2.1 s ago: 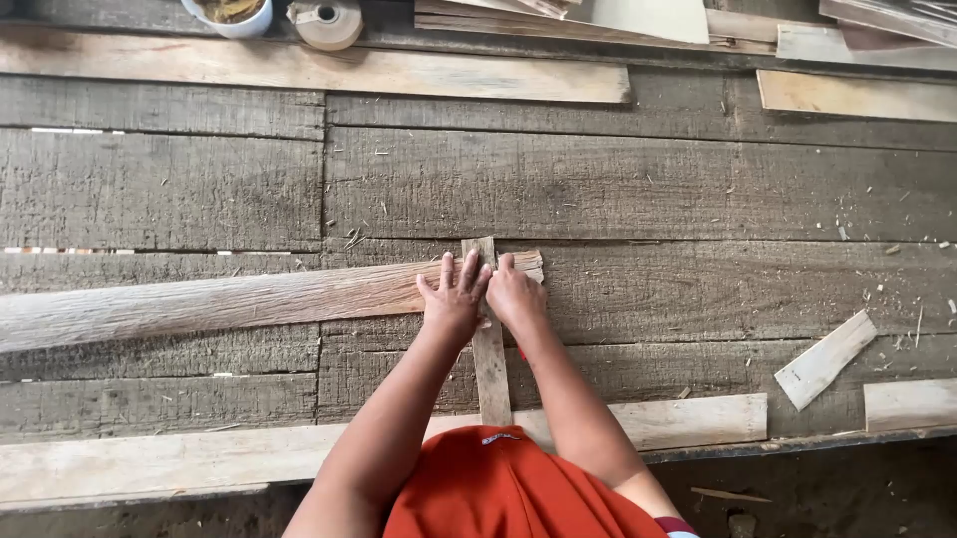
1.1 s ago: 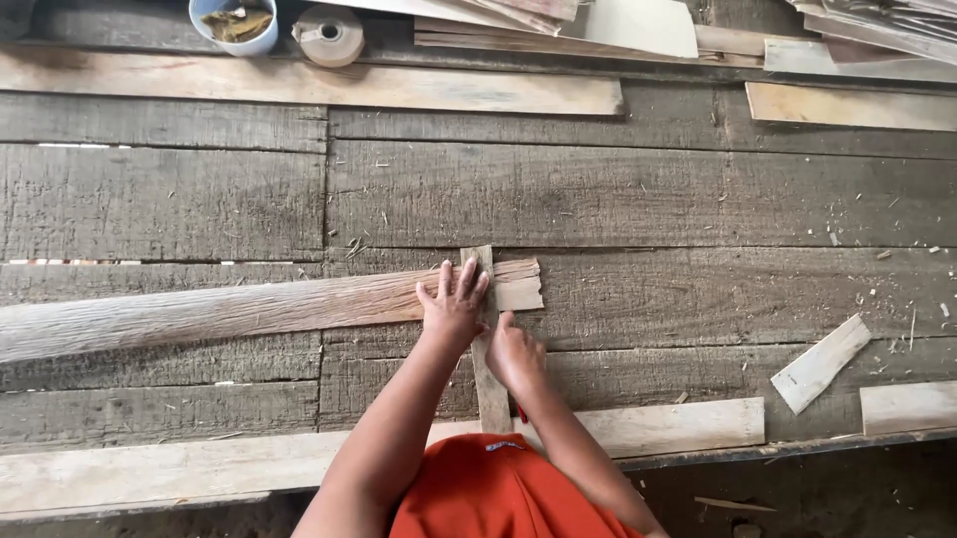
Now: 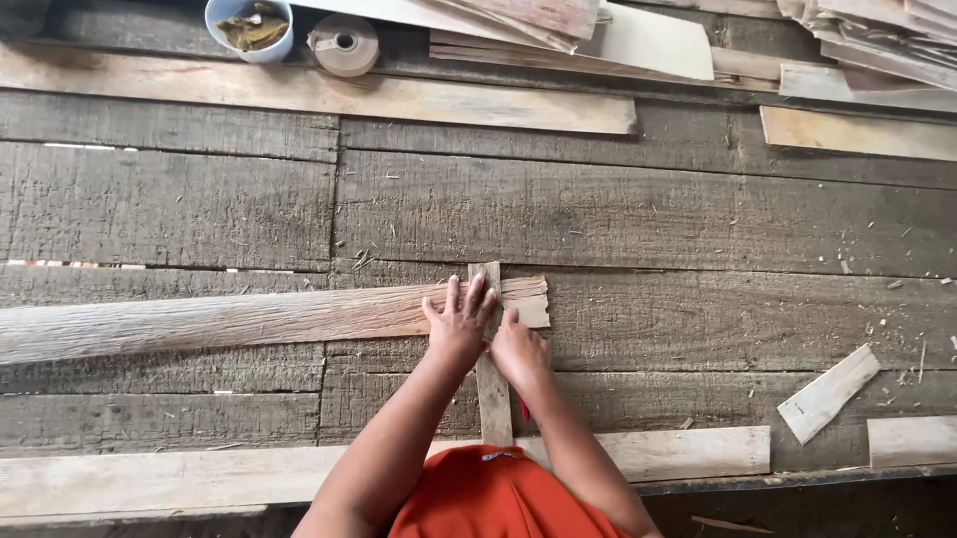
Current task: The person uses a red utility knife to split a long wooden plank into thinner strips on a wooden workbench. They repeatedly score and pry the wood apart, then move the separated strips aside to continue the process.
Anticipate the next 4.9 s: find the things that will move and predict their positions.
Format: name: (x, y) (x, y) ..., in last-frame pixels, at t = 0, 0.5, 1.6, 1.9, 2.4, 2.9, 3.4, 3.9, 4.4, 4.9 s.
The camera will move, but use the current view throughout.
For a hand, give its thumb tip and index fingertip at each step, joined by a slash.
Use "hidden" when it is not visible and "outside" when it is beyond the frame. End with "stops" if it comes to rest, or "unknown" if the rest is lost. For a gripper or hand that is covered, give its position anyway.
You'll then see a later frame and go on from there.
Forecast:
red utility knife: (523, 402) (533, 439) (521, 413) (520, 404) (519, 387) (505, 330) (517, 413) (520, 428) (522, 430) (555, 333)
left hand: (484, 347)/(490, 298) (488, 349)/(490, 297) (485, 348)/(489, 298) (486, 349)/(490, 297) (482, 343)/(490, 297) (487, 341)/(490, 295) (483, 326)/(492, 295) (484, 339)/(491, 295) stops
right hand: (499, 334)/(505, 327) (505, 374)/(516, 362) (500, 341)/(505, 333) (503, 336)/(510, 332) (509, 337)/(514, 335) (501, 332)/(508, 330) (492, 345)/(505, 337) (496, 352)/(507, 345) (499, 362)/(507, 352) (543, 349)/(558, 339)

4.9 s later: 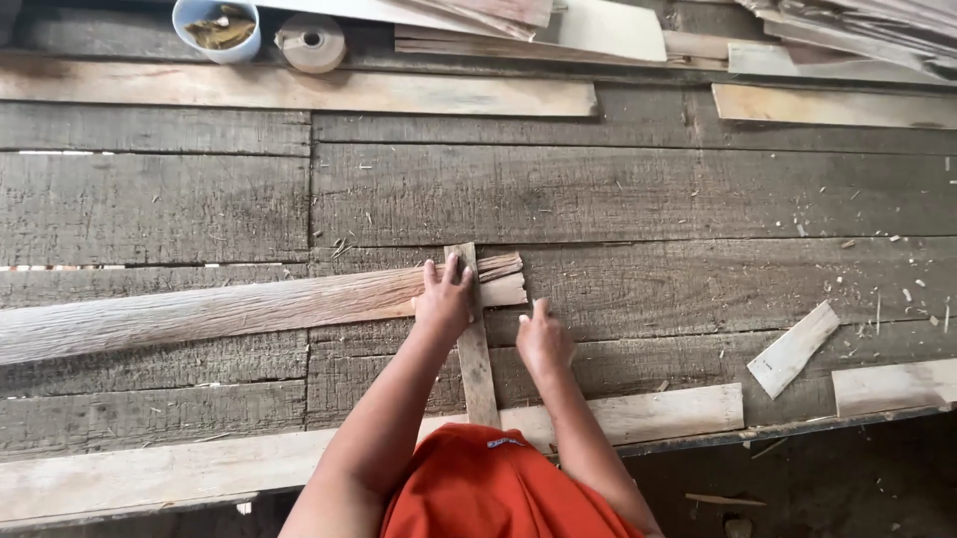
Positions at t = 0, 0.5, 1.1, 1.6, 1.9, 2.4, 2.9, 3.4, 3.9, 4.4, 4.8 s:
long wood veneer strip: (239, 308) (222, 312) (224, 312) (211, 314) (217, 311) (207, 288) (209, 282) (208, 289) (204, 287) (203, 294) (214, 293)
red utility knife: (534, 311) (553, 323) stops
greyish wooden straightedge slat: (473, 345) (474, 337) (567, 297) stops
small square veneer offcut: hidden hidden hidden hidden hidden (489, 272) (499, 267) (519, 270) (517, 285) (516, 300) (516, 300)
small brown veneer scrap: hidden hidden hidden hidden hidden hidden hidden hidden hidden (489, 256) (514, 254)
left hand: (468, 320)/(468, 272) (440, 318)/(441, 267) (433, 317)/(440, 276) (436, 311)/(430, 307) (407, 282)/(412, 296) (394, 266)/(398, 275) (398, 265)/(405, 272) (400, 271)/(407, 277) (403, 270)/(410, 276) (450, 311)/(448, 317) (454, 308)/(448, 257)
right hand: (522, 324)/(536, 314) (463, 369)/(478, 319) (498, 315)/(493, 303) (485, 309)/(470, 271) (482, 303)/(467, 268) (500, 247)/(516, 249) (499, 253)/(505, 257) (505, 262)/(513, 250) (475, 259)/(481, 268) (468, 273)/(470, 268) (503, 288)/(507, 284)

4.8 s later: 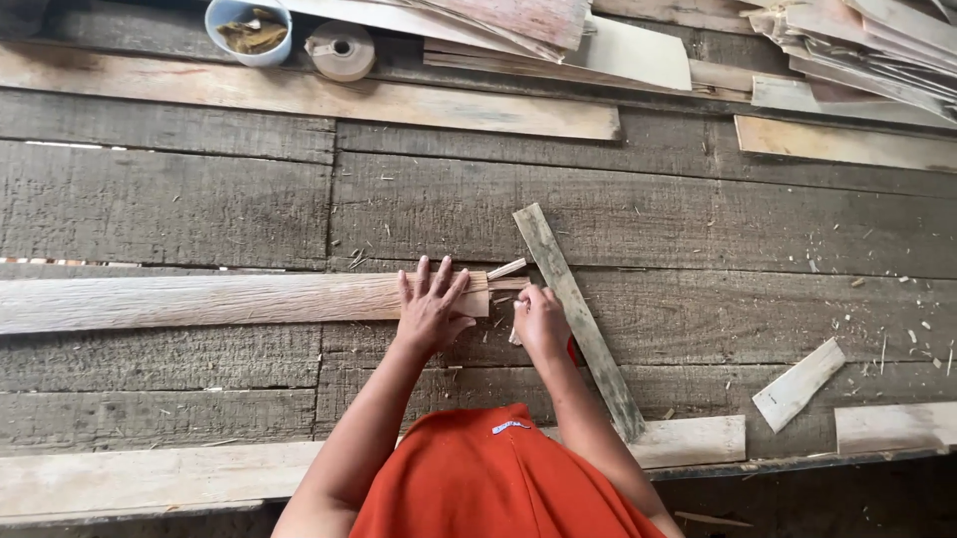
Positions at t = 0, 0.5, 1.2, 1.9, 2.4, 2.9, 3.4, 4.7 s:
long wood veneer strip: (232, 299) (255, 298) (275, 299) (248, 295) (249, 291) (245, 290) (245, 291) (219, 298)
red utility knife: (570, 347) (559, 344) (529, 348) (510, 321) (494, 329) (491, 333) (493, 327) (529, 331)
left hand: (469, 325)/(466, 273) (480, 333)/(472, 282) (483, 332)/(476, 280) (474, 320)/(477, 287) (482, 320)/(484, 286) (481, 321)/(483, 286) (482, 319)/(483, 286) (408, 304)/(411, 287)
right hand: (518, 307)/(522, 303) (544, 353)/(559, 335) (537, 367)/(541, 351) (501, 339)/(514, 313) (491, 341)/(502, 309) (486, 356)/(497, 320) (494, 343)/(504, 309) (468, 318)/(467, 293)

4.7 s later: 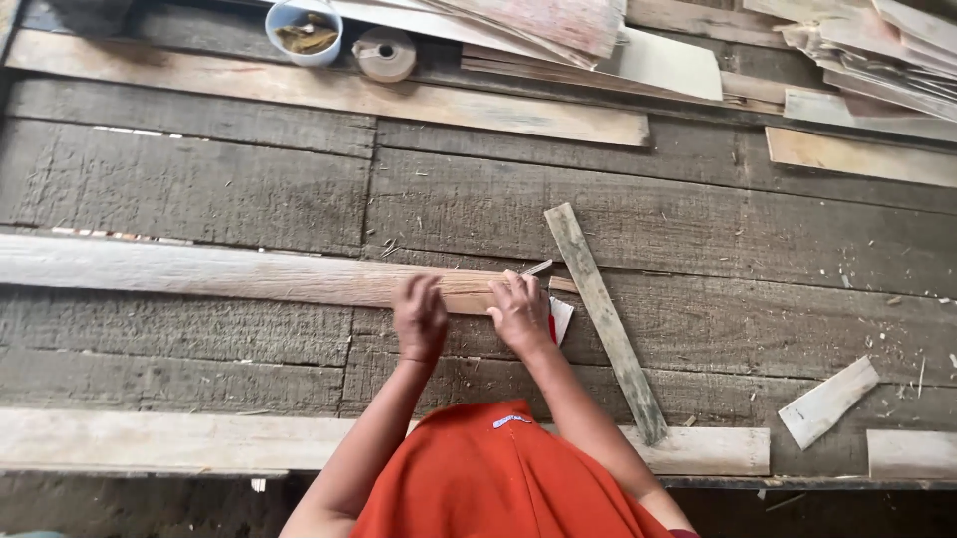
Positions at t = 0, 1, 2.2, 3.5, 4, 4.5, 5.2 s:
long wood veneer strip: (262, 276) (235, 261) (269, 322) (73, 391) (54, 437) (72, 417) (85, 407)
red utility knife: (552, 327) (552, 327) (554, 317) (202, 264) (129, 253) (120, 270) (138, 259)
left hand: (435, 294)/(439, 278) (387, 277)/(378, 280) (397, 293)/(387, 312) (131, 319)/(131, 306) (130, 337)/(90, 313) (145, 321)/(108, 298) (146, 316)/(105, 291)
right hand: (491, 313)/(492, 288) (462, 311)/(469, 305) (545, 329)/(562, 310) (165, 239)/(181, 239) (110, 264)/(105, 242) (98, 283)/(100, 257) (122, 266)/(125, 241)

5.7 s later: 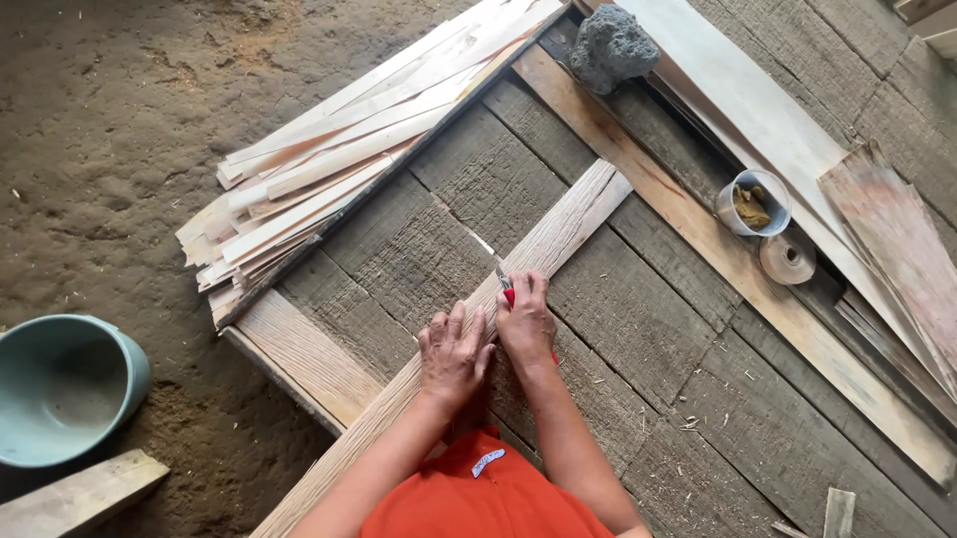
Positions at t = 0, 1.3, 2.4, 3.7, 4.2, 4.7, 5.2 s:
long wood veneer strip: (411, 386) (374, 432) (337, 476) (327, 485) stops
red utility knife: (511, 299) (512, 293) (431, 397) (405, 399) (401, 403) stops
left hand: (491, 350)/(480, 313) (446, 384)/(418, 341) (419, 422)/(378, 388) (418, 411)/(375, 384) (407, 416)/(375, 385) (408, 427)/(376, 384) (411, 424)/(376, 384)
right hand: (499, 300)/(509, 278) (503, 295)/(512, 281) (419, 402)/(425, 390) (402, 410)/(413, 404) stops

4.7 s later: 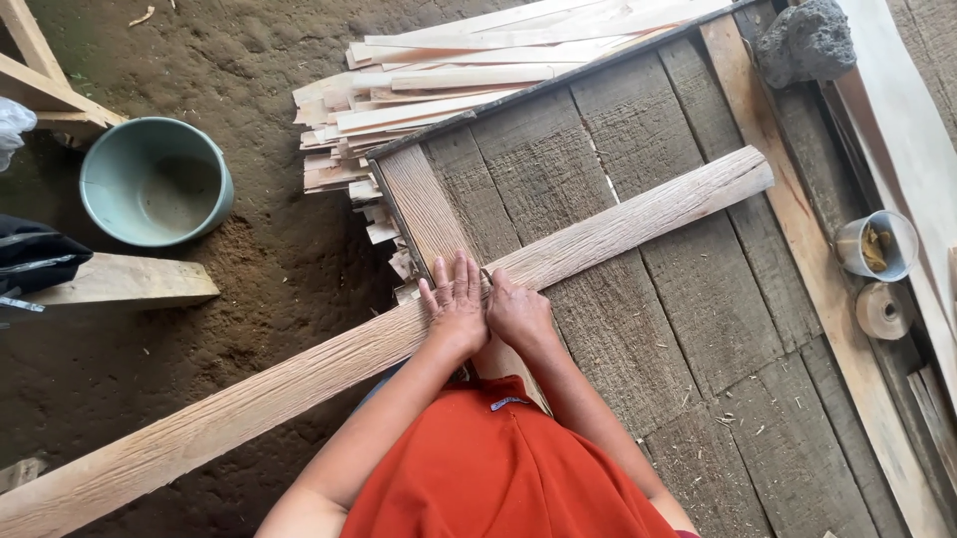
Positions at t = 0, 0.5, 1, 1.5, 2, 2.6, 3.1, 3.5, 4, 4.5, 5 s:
red utility knife: (492, 284) (491, 284) (491, 287) (494, 291) (492, 292) (496, 301) (501, 304) (503, 307) (510, 317) (504, 291) (490, 282)
right hand: (494, 292)/(498, 292) (492, 292)/(496, 293) (491, 300)/(499, 299) (489, 308)/(500, 305) (494, 301)/(498, 303) (495, 310)/(504, 311) (506, 316)/(508, 316) (505, 320)/(510, 321) (508, 328)/(514, 331) (502, 304)/(510, 300) (493, 293)/(496, 294)

